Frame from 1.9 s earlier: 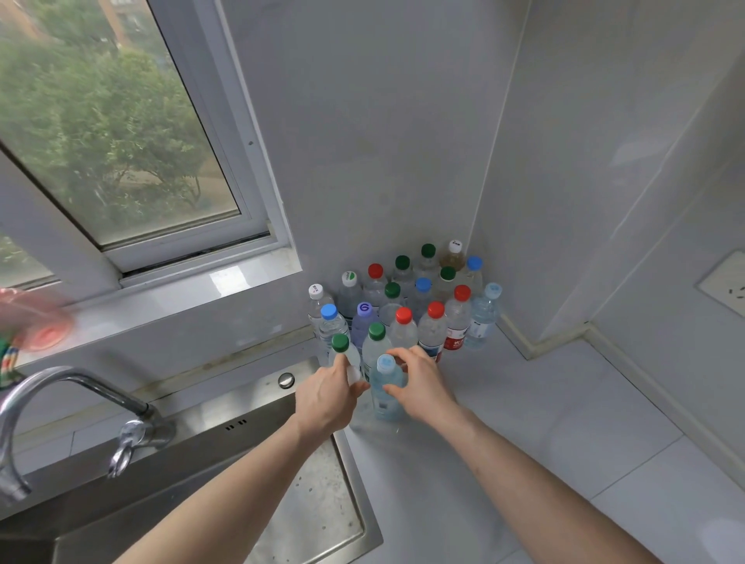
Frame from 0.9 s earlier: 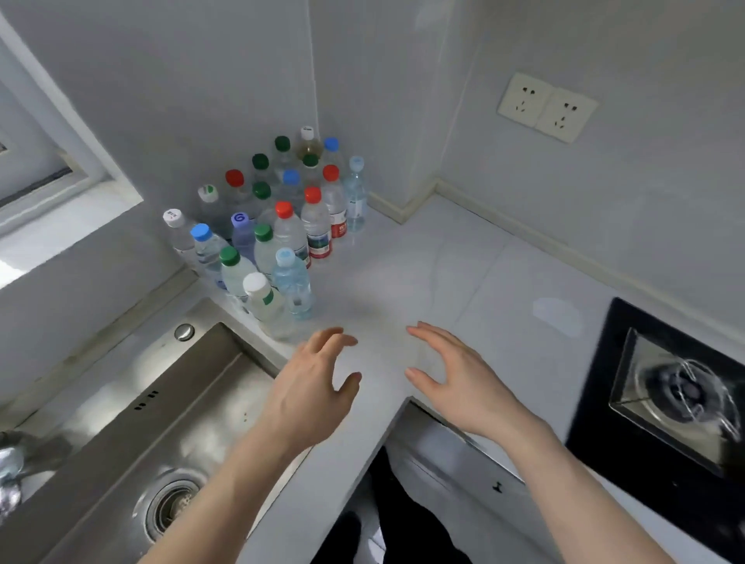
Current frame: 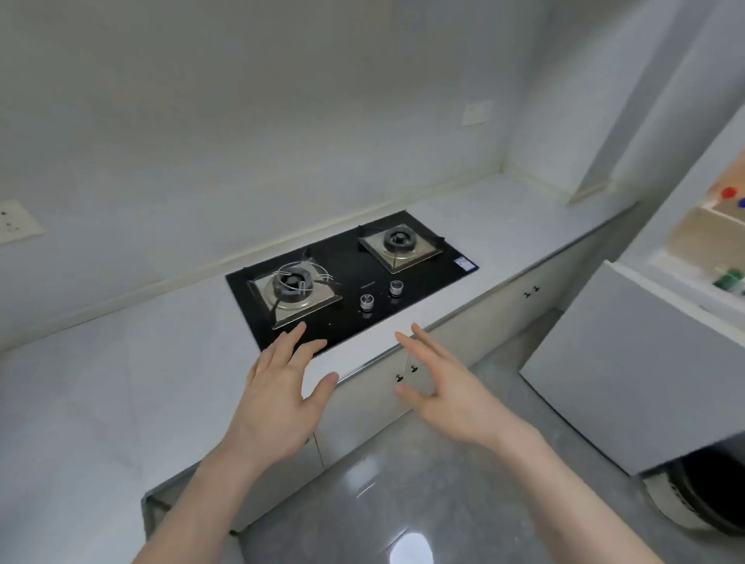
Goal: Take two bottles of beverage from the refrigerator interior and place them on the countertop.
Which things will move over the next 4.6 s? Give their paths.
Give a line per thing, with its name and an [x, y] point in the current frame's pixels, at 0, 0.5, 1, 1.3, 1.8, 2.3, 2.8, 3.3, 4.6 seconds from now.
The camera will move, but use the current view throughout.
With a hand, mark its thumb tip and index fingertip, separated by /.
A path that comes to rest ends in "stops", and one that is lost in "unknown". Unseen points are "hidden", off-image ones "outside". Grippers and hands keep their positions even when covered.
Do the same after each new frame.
green-capped water bottle with green and white label: hidden outside outside outside outside outside outside outside [733, 221]
left hand: [332, 371]/[326, 336] [574, 356]/[568, 322] [714, 317]/[710, 298] [715, 273]/[719, 263] outside outside outside outside [740, 211]/[715, 209]
right hand: [398, 382]/[397, 328] [646, 387]/[647, 339] outside outside outside outside outside outside outside

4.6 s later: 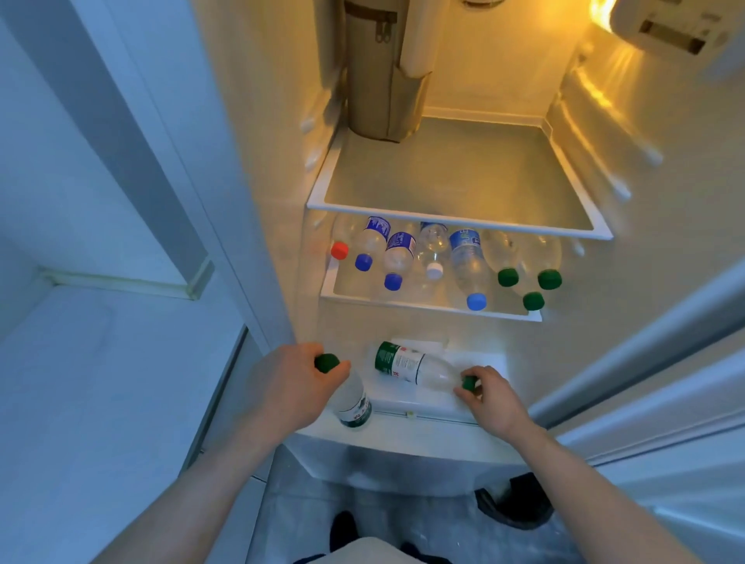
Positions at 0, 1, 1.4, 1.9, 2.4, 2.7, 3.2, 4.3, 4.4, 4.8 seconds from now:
green-capped water bottle with green and white label: [346, 395] [309, 505] outside outside hidden hidden hidden hidden hidden hidden
green-capped water bottle with green and white label: [421, 369] [368, 439] outside outside hidden hidden hidden hidden hidden hidden
left hand: [347, 355]/[312, 379] [294, 481]/[268, 532] outside unknown
right hand: [457, 388]/[463, 380] [365, 440]/[375, 425] outside outside unknown

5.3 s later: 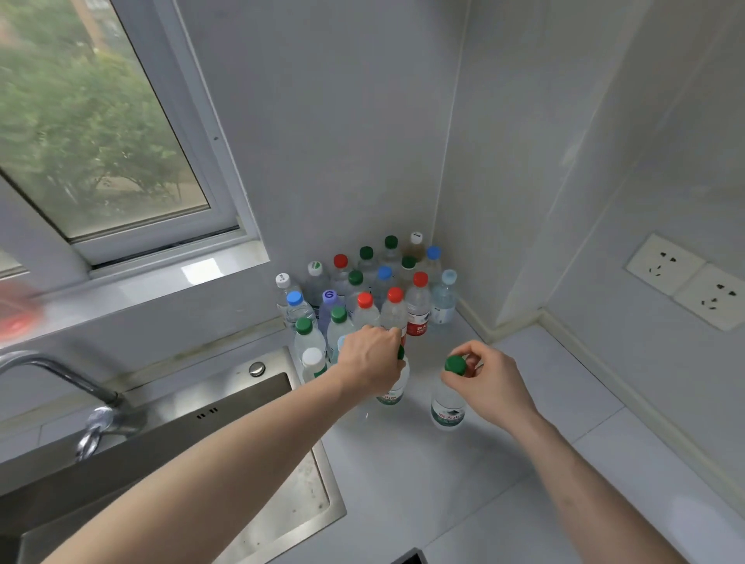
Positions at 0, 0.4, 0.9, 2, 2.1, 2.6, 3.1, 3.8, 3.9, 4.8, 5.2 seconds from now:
green-capped water bottle with green and white label: [393, 380] [386, 368] [378, 357] [373, 350] [373, 350] [373, 350] [373, 350] hidden hidden hidden hidden
green-capped water bottle with green and white label: [449, 395] [430, 368] [405, 346] [401, 342] [401, 342] [401, 342] [401, 342] hidden hidden hidden hidden
left hand: [403, 350]/[393, 336] [389, 336]/[379, 331] [381, 324]/[368, 315] [364, 410]/[369, 378] [360, 425]/[366, 393] outside/[420, 555] outside unknown
right hand: [444, 376]/[451, 366] [424, 346]/[434, 338] [399, 326]/[408, 318] [425, 407]/[434, 364] [421, 436]/[432, 391] outside unknown

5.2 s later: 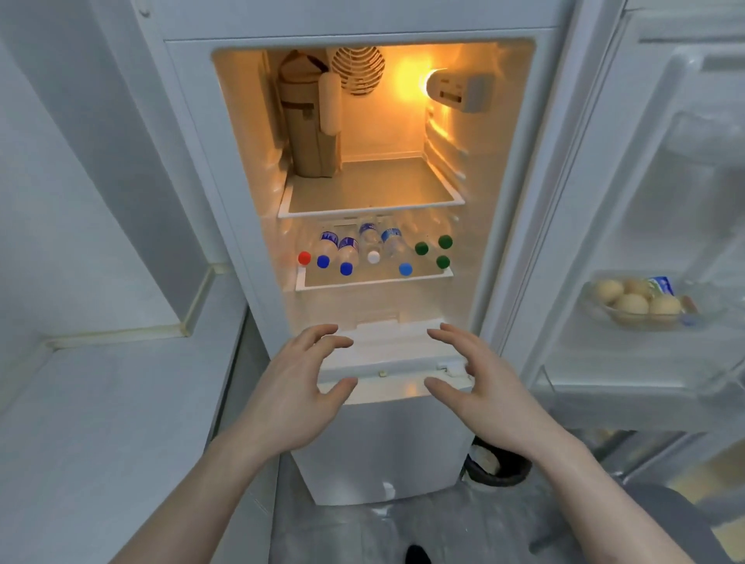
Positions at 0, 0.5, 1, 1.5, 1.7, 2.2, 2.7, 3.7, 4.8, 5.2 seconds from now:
unlabeled clear bottle with green cap: [417, 235] [417, 235] [417, 235] [417, 235] [415, 231] [389, 227] [385, 236] [381, 276] [334, 485] outside
unlabeled clear bottle with green cap: [439, 228] [439, 228] [439, 228] [439, 228] [439, 228] [433, 229] [429, 230] [425, 265] [389, 435] outside
left hand: [352, 375]/[352, 339] [398, 277]/[393, 256] [420, 241]/[410, 245] [424, 235]/[418, 244] [423, 232]/[420, 244] [386, 234]/[391, 243] [378, 240]/[385, 257] [366, 243]/[344, 259] [311, 467]/[292, 491] outside
right hand: [430, 376]/[429, 328] [436, 269]/[444, 238] [431, 249]/[444, 224] [437, 245]/[436, 232] [440, 245]/[439, 232] [435, 232]/[442, 236] [435, 236]/[428, 244] [429, 249]/[423, 241] [370, 423]/[369, 416] outside

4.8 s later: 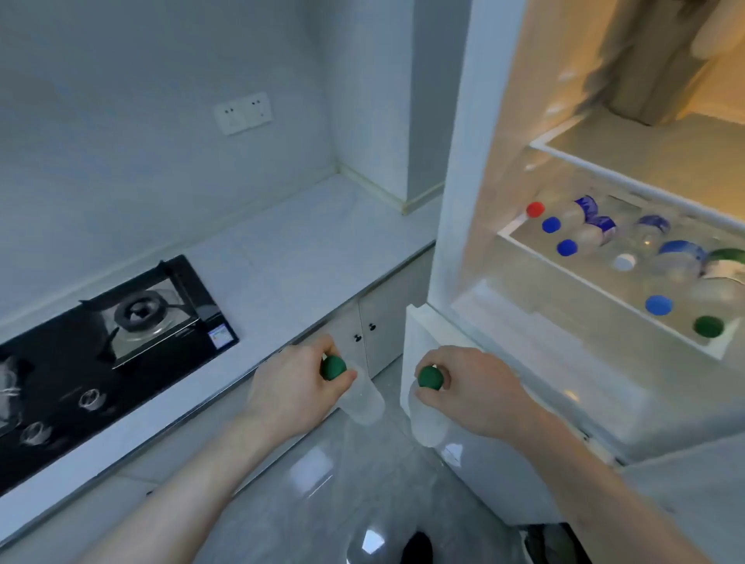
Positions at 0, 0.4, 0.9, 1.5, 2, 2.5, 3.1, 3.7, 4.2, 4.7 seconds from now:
unlabeled clear bottle with green cap: [357, 394] [109, 507] outside outside outside outside outside outside outside outside
unlabeled clear bottle with green cap: [427, 413] [197, 474] outside outside outside outside outside outside outside outside
left hand: [353, 366]/[330, 366] [102, 471]/[75, 475] outside outside outside unknown
right hand: [422, 388]/[429, 383] [184, 458]/[193, 438] outside outside outside outside outside outside outside outside

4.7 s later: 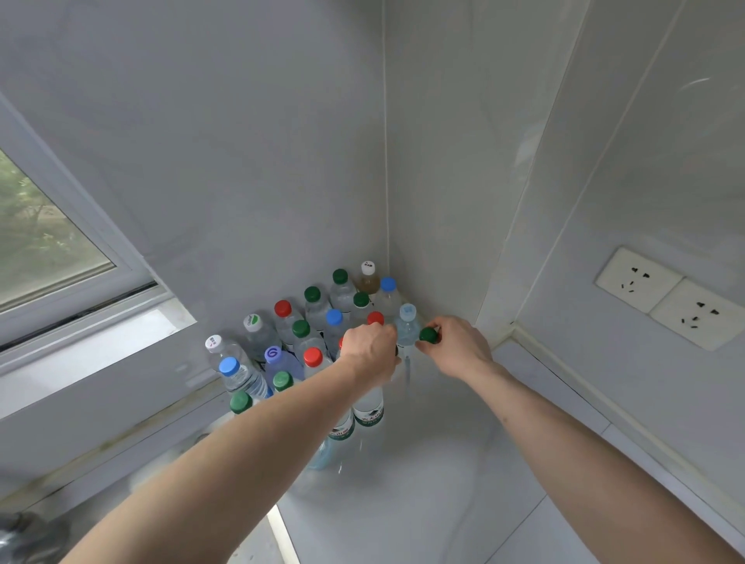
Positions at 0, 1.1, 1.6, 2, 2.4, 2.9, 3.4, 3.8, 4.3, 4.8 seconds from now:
left hand: [395, 349]/[384, 339] [351, 483]/[358, 451] outside/[372, 536] outside outside unknown
right hand: [418, 340]/[424, 333] [430, 484]/[429, 439] outside/[450, 550] outside unknown

